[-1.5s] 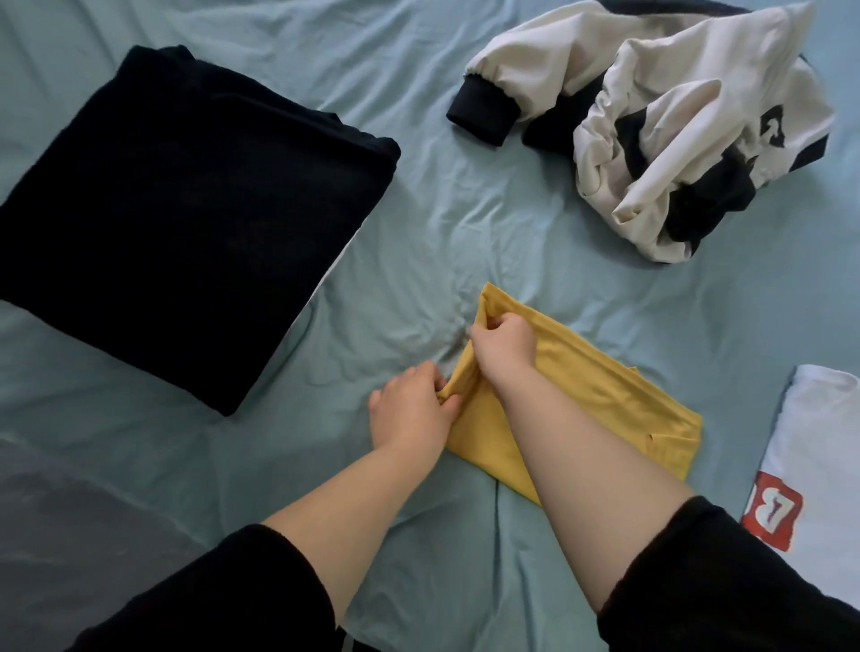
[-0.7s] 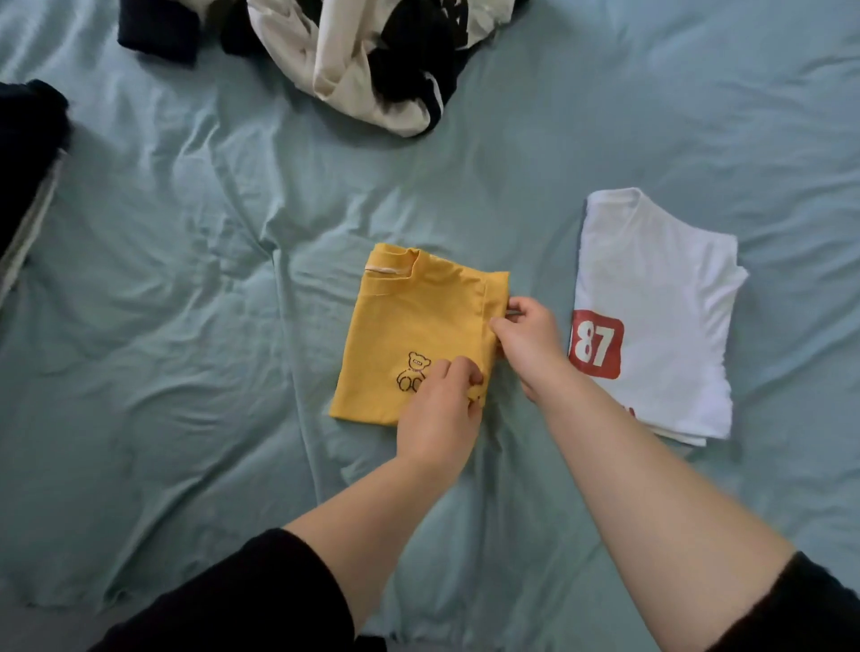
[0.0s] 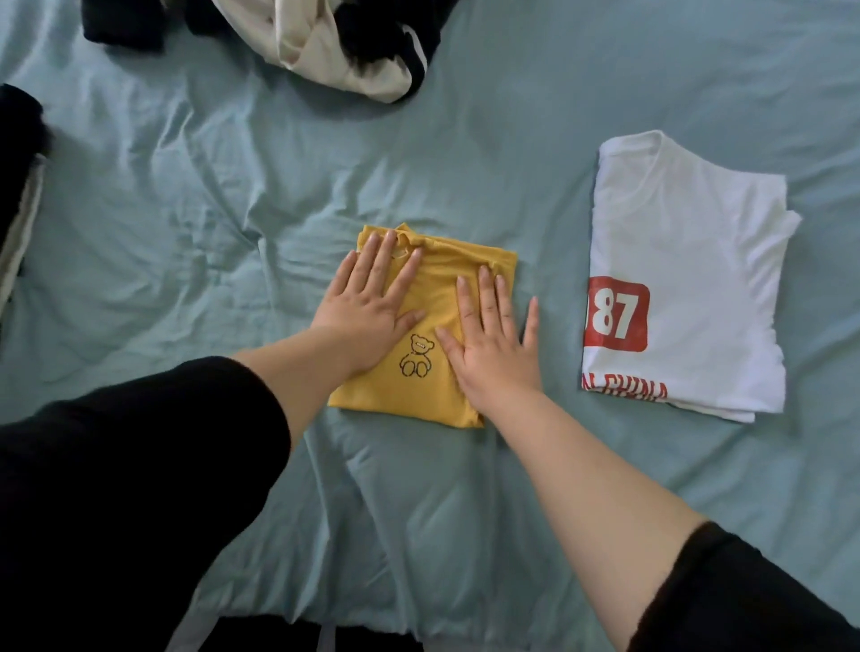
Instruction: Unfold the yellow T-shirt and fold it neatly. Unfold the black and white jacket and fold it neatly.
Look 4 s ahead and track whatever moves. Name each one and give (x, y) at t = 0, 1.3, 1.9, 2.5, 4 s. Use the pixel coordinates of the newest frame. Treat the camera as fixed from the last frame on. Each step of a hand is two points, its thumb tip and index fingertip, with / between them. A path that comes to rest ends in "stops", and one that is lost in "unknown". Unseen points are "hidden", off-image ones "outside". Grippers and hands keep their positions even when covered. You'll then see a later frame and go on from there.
yellow T-shirt with bear print: (427, 329) (765, 253) (682, 291) stops
left hand: (424, 304)/(412, 242) (697, 190)/(686, 219) (612, 318)/(622, 269) (364, 302)/(305, 220) (306, 287)/(291, 257)
right hand: (441, 327)/(467, 274) outside/(843, 235) (733, 332)/(747, 322) (479, 271)/(476, 262) (342, 299)/(349, 287)

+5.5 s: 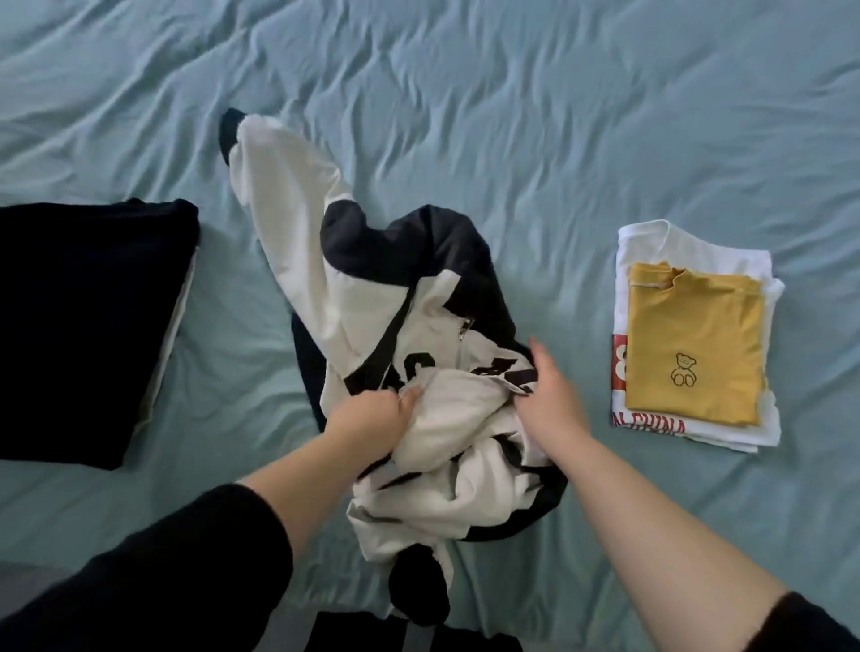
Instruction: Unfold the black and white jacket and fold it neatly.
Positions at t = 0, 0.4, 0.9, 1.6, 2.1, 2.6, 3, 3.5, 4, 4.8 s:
black and white jacket: (423, 376) (436, 410) (453, 384) (437, 287) (440, 300) (428, 304) (429, 365) (425, 390) (407, 389) (407, 389)
left hand: (401, 390)/(397, 377) (410, 358)/(393, 312) (365, 297)/(350, 292) (367, 310)/(365, 275) (335, 348)/(335, 339) (306, 418)/(301, 436) (202, 514)/(197, 511) (258, 548)/(260, 499) (339, 478)/(312, 393) (359, 333)/(347, 251)
right hand: (521, 388)/(529, 333) (512, 383)/(543, 344) (558, 299)/(567, 316) (446, 340)/(443, 338) (444, 483)/(459, 499) (506, 400)/(510, 383) (639, 542)/(592, 473) (483, 612)/(477, 559) (418, 481)/(450, 397) (421, 336)/(449, 271)

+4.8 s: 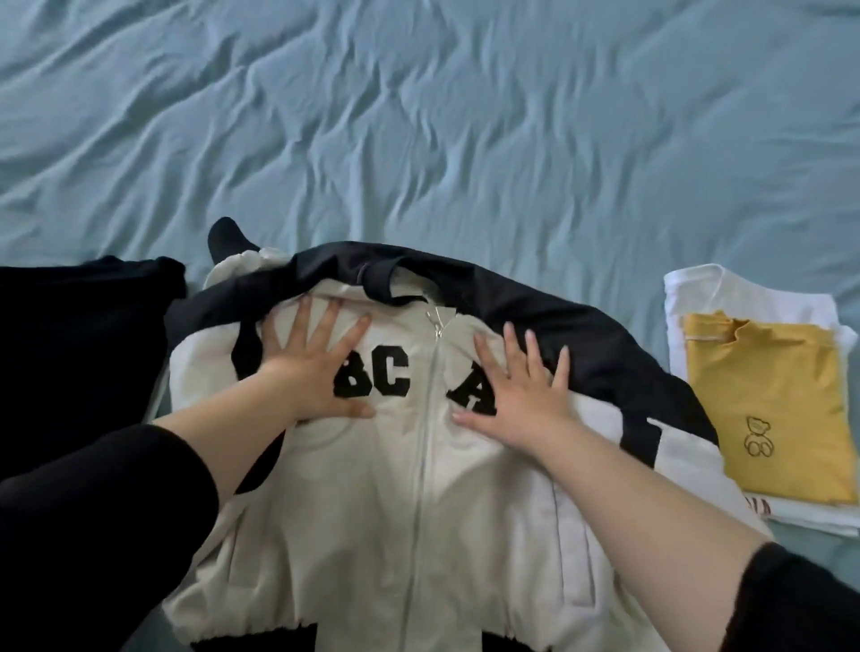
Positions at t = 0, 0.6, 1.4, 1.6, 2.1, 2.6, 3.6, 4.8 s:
black and white jacket: (427, 464) (424, 456) (430, 431) (432, 420) (429, 380) (429, 380) (429, 380) (462, 424)
left hand: (380, 407)/(363, 310) (381, 413)/(368, 312) (331, 275)/(327, 229) (321, 244)/(317, 261) (432, 351)/(397, 265) (469, 398)/(400, 317) (467, 400)/(397, 325) (719, 622)/(726, 541)
right hand: (453, 408)/(481, 329) (421, 294)/(469, 290) (544, 325)/(558, 303) (558, 303)/(557, 312) (459, 345)/(456, 300) (450, 300)/(451, 308) (423, 323)/(437, 273) (836, 636)/(814, 587)

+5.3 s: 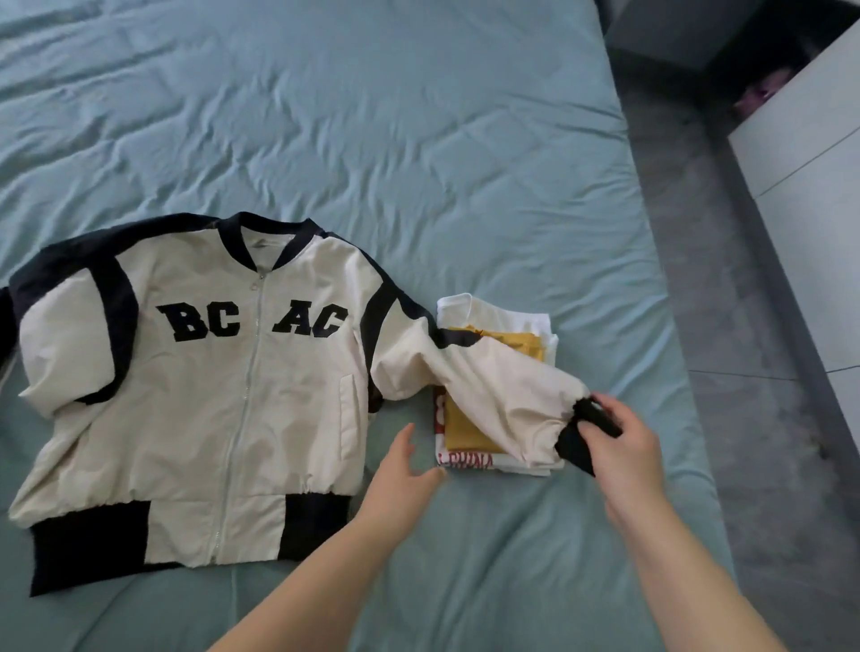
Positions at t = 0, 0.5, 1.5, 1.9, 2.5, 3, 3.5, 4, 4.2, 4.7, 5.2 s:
black and white jacket: (249, 397) (328, 383) (305, 387) (256, 391) (231, 388) (242, 391) (242, 391) (141, 380) (164, 377) (168, 378) outside
left hand: (445, 463)/(410, 418) (504, 404)/(476, 337) (445, 320)/(442, 320) (211, 338)/(198, 331) (220, 364)/(219, 345) (223, 381)/(184, 324) (202, 377)/(200, 329) (18, 364)/(60, 345) outside/(32, 349) (49, 314)/(60, 310) outside
right hand: (579, 426)/(583, 392) (694, 334)/(692, 337) (481, 399)/(456, 416) (361, 385)/(350, 391) (288, 360)/(289, 345) (266, 376)/(308, 331) (274, 371)/(310, 335) outside/(66, 339) (104, 346)/(119, 353) (127, 336)/(171, 331) outside

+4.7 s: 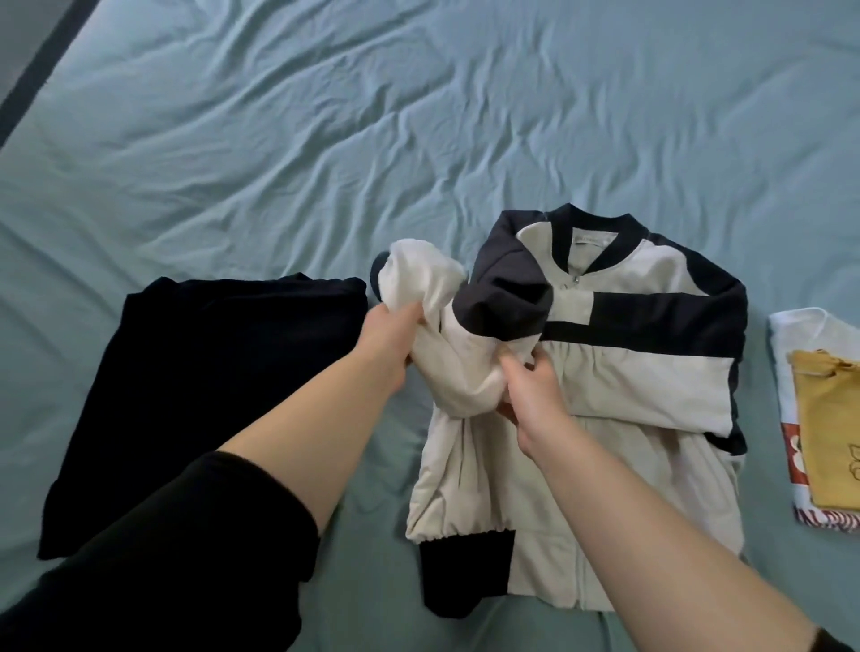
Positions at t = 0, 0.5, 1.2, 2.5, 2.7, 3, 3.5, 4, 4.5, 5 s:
black and white jacket: (578, 403) (527, 391) (442, 388) (560, 405) (570, 406) (587, 408) (598, 402) (598, 402) (598, 402) (602, 410)
left hand: (421, 313)/(425, 308) (207, 240)/(227, 250) (2, 335)/(17, 339) (436, 417)/(411, 345) (455, 409)/(433, 339) (529, 403)/(502, 335) (542, 410)/(511, 335) (533, 486)/(509, 421) (520, 607)/(542, 518) (494, 541)/(506, 525)
right hand: (500, 343)/(517, 337) (220, 318)/(253, 213) (148, 407)/(167, 315) (554, 361)/(556, 371) (598, 362)/(601, 355) (707, 375)/(707, 361) (629, 387)/(641, 348) (612, 489)/(626, 438) (660, 640)/(622, 551) (716, 576)/(655, 529)

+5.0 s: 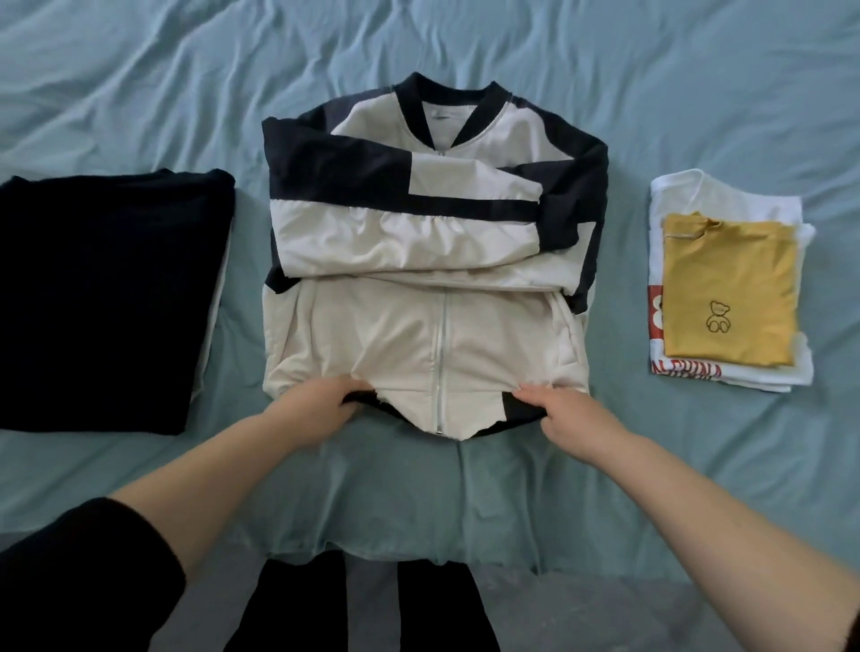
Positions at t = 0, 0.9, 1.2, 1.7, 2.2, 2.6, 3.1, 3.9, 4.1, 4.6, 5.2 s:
black and white jacket: (437, 269) (433, 331) (433, 329) (439, 306) (435, 292) (435, 292) (435, 292) (442, 283) (392, 275) (350, 285) (349, 292)
left hand: (354, 398)/(374, 387) (346, 271)/(332, 254) (307, 311)/(287, 328) (318, 238)/(308, 246) (364, 290)/(358, 247) (427, 314)/(421, 261) (479, 327)/(457, 258) (455, 289)/(446, 260) (388, 234)/(405, 248) (391, 292)/(378, 242) (324, 274)/(303, 238)
right hand: (554, 414)/(514, 384) (561, 297)/(572, 286) (559, 313)/(570, 303) (573, 251)/(580, 259) (518, 295)/(540, 254) (454, 309)/(466, 262) (580, 317)/(638, 305) (481, 324)/(496, 299) (409, 345)/(426, 287) (303, 382)/(309, 325) (360, 282)/(381, 246)

